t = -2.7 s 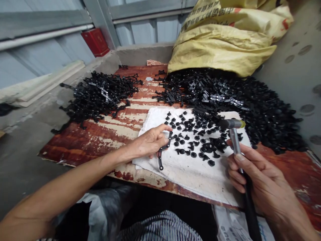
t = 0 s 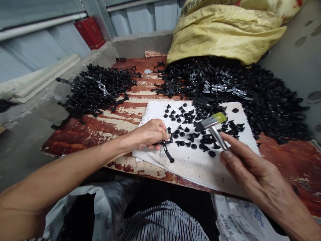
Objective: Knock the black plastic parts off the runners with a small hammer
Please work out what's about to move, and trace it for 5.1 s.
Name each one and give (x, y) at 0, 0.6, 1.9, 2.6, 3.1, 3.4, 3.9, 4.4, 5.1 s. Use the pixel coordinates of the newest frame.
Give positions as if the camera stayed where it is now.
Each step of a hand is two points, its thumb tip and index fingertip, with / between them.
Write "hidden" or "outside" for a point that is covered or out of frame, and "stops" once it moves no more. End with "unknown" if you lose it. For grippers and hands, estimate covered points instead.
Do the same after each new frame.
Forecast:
small hammer with yellow and black tips: hidden (205, 142) (195, 148) (232, 151) (237, 162) (237, 162) (237, 161) (236, 162) (228, 157)
black plastic cross-shaped runner: (165, 143) (164, 143) (173, 154) (163, 129) (165, 129) stops
left hand: (170, 137)/(167, 130) (169, 138)/(166, 134) (178, 155)/(175, 145) (168, 130)/(165, 128) (169, 128)/(166, 127) (168, 127)/(166, 126) (169, 128)/(167, 127) stops

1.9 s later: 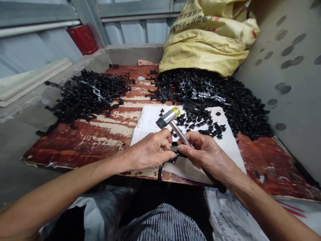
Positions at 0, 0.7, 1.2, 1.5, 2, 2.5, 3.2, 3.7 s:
small hammer with yellow and black tips: (188, 145) (217, 146) (221, 155) (221, 155) (221, 155) (221, 155) (214, 152) (198, 138)
black plastic cross-shaped runner: (170, 153) (159, 131) stops
left hand: (174, 153)/(171, 144) (163, 132)/(160, 130) (163, 131)/(161, 129) (163, 130)/(161, 128) (163, 131)/(162, 129) (163, 131)/(162, 129) (164, 132)/(162, 131) (165, 132)/(160, 129)
right hand: (176, 143)/(181, 147) (206, 138)/(206, 139) (211, 146)/(211, 144) (212, 145)/(212, 144) (211, 146)/(211, 145) (210, 146)/(211, 144) (207, 147)/(201, 140) (201, 145)/(187, 128)

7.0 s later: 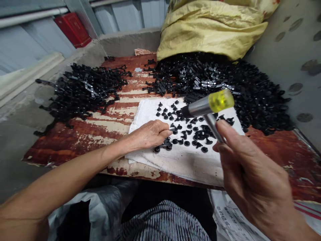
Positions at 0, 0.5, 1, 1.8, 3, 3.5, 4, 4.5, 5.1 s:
small hammer with yellow and black tips: (223, 144) (207, 139) (199, 140) (191, 156) (211, 168) (211, 165) stops
black plastic cross-shaped runner: (165, 141) (164, 140) (177, 145) (166, 151) (162, 155) (153, 140) (153, 142) (150, 143) (151, 145)
left hand: (172, 132)/(161, 138) (170, 133)/(161, 138) (180, 141)/(170, 148) (165, 148)/(160, 154) (163, 153)/(163, 157) (157, 141)/(159, 144) (156, 142)/(156, 145) (158, 142)/(156, 143) (160, 143)/(151, 149)
right hand: (217, 150)/(209, 120) (214, 151)/(194, 126) (190, 139)/(187, 137) (184, 156)/(180, 156) (206, 156)/(203, 151) (207, 156)/(203, 151) stops

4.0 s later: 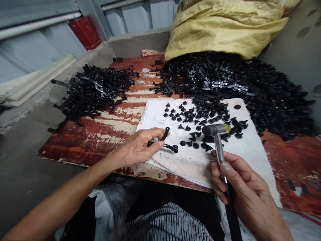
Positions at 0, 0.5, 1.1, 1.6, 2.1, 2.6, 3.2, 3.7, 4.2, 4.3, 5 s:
small hammer with yellow and black tips: (224, 171) (224, 171) (224, 171) (225, 172) (225, 172) (225, 172) (206, 149) (198, 151) (218, 162) (219, 164) (223, 165)
black plastic cross-shaped runner: (161, 143) (158, 143) (159, 146) (160, 145) (160, 146) (161, 147) (154, 138) (148, 148) (160, 148) stops
left hand: (164, 143)/(165, 146) (166, 143)/(164, 144) (169, 144)/(160, 150) (169, 144)/(160, 148) (168, 144)/(161, 148) (169, 145)/(161, 148) (162, 140)/(149, 143) (156, 147)/(144, 151) (165, 146)/(158, 151) (166, 147)/(158, 152) (169, 148)/(162, 151)
right hand: (220, 161)/(214, 156) (220, 161)/(215, 156) (221, 162)/(216, 157) (221, 162)/(214, 156) (220, 162)/(214, 156) (221, 163)/(216, 157) (203, 151)/(194, 133) (199, 157)/(187, 140) (214, 162)/(206, 148) (216, 163)/(208, 149) (219, 163)/(211, 150)

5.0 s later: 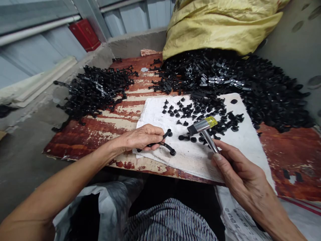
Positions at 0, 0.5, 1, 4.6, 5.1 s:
small hammer with yellow and black tips: (219, 155) (219, 155) (213, 154) (268, 153) (269, 163)
black plastic cross-shaped runner: hidden hidden hidden (213, 93) (217, 139)
tangled black plastic runners: hidden hidden hidden (228, 98) (244, 139)
left hand: (167, 141)/(161, 145) (167, 141)/(157, 145) (161, 140)/(152, 140) (223, 80)/(220, 72) (231, 118)/(227, 110)
right hand: (214, 154)/(207, 143) (214, 154)/(207, 141) (210, 155)/(203, 140) (268, 142)/(249, 137) (276, 141)/(264, 144)

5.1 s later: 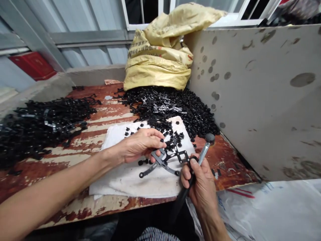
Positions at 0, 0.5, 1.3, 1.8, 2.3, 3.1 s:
small hammer with yellow and black tips: (193, 173) (195, 168) (172, 179) (162, 184) (154, 187) (168, 182)
black plastic cross-shaped runner: (160, 163) hidden hidden (145, 196) (134, 180) (125, 166)
left hand: (166, 144)/(164, 138) (139, 159)/(154, 160) (144, 189)/(157, 176) (145, 208)/(145, 197) (139, 170)/(132, 176) (131, 159)/(127, 162)
right hand: (190, 157)/(192, 157) (186, 159)/(189, 149) (157, 174)/(164, 174) (146, 180)/(152, 181) (141, 180)/(147, 179) (160, 175)/(162, 172)

